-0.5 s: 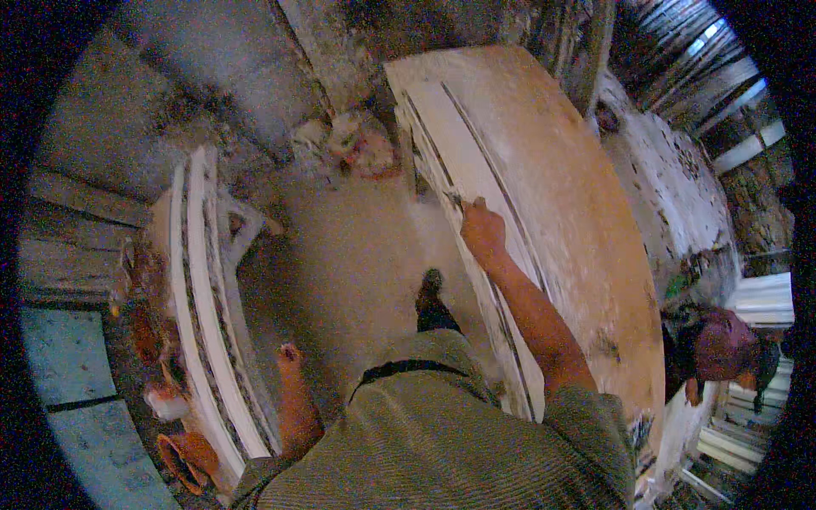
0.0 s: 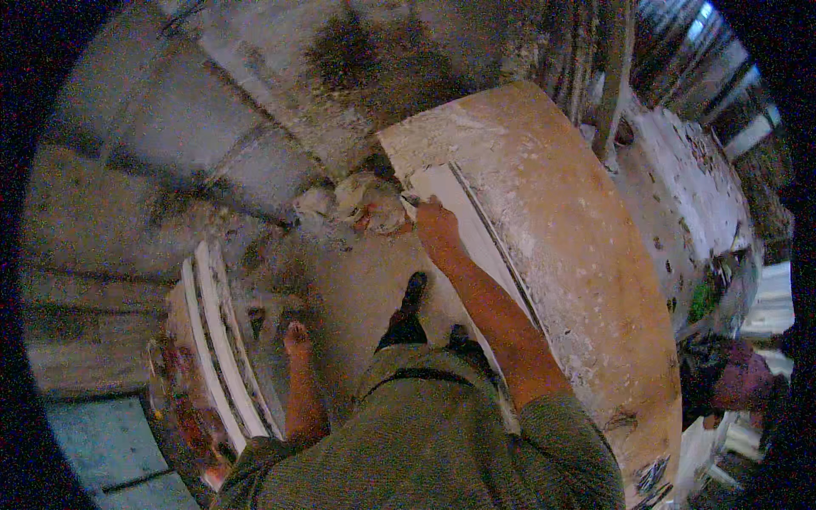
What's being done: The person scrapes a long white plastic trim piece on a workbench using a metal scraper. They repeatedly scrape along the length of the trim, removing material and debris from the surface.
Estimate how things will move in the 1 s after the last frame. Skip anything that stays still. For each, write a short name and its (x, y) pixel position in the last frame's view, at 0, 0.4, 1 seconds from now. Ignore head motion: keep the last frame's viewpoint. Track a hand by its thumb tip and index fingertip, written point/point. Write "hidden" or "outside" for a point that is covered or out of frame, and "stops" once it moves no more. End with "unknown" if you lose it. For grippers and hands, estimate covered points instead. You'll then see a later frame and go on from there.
small metal scraper: (409, 203) (485, 211) (507, 222)
left hand: (287, 318)/(289, 316) (312, 201)/(313, 197) (430, 192)/(431, 172)
right hand: (417, 220)/(420, 212) (484, 216)/(490, 208) (509, 227)/(504, 222)

